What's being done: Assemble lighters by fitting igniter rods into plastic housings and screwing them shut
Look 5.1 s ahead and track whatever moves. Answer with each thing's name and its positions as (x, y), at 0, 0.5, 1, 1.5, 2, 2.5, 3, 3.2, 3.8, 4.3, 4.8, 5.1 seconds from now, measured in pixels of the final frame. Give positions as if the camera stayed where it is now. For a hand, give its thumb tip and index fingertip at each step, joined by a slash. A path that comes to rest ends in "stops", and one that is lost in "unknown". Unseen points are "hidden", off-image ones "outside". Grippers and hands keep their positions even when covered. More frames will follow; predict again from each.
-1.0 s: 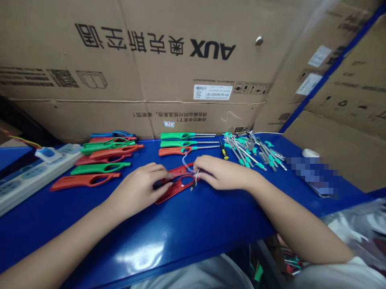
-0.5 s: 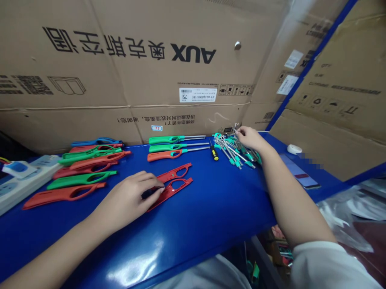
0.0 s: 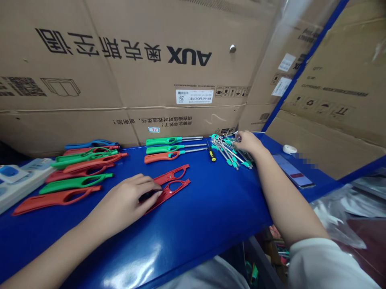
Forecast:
red plastic lighter housing half: (165, 195) (165, 193) (164, 193) (165, 195) (164, 196) (158, 200) (157, 200) (160, 200) (160, 197) (163, 196) stops
metal igniter rod with wires: hidden hidden hidden (227, 141) (217, 140) (188, 169) (186, 190) (187, 192) (188, 196) (192, 192) stops
left hand: (162, 194)/(163, 193) (162, 201)/(166, 189) (159, 198)/(164, 193) (160, 200)/(165, 194) (160, 200)/(166, 194) (165, 192)/(161, 168) (159, 183)/(161, 181) (156, 191)/(161, 190) (156, 195)/(161, 197) (161, 194)/(164, 196) (162, 196)/(167, 197) (162, 196)/(168, 196)
right hand: (234, 144)/(235, 140) (232, 150)/(233, 151) (227, 136)/(228, 138) (223, 144)/(223, 143) (208, 140)/(211, 140) (186, 173)/(190, 170) (187, 196)/(185, 196) (188, 199)/(185, 197) (192, 199)/(193, 198) (194, 193)/(198, 194) (195, 194)/(199, 191) (193, 197)/(199, 190)

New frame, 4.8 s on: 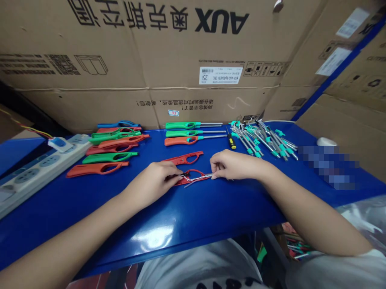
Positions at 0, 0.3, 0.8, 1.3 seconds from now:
left hand: (182, 177)/(186, 178) (182, 176)/(187, 177) (179, 183)/(183, 176) (174, 187)/(184, 174)

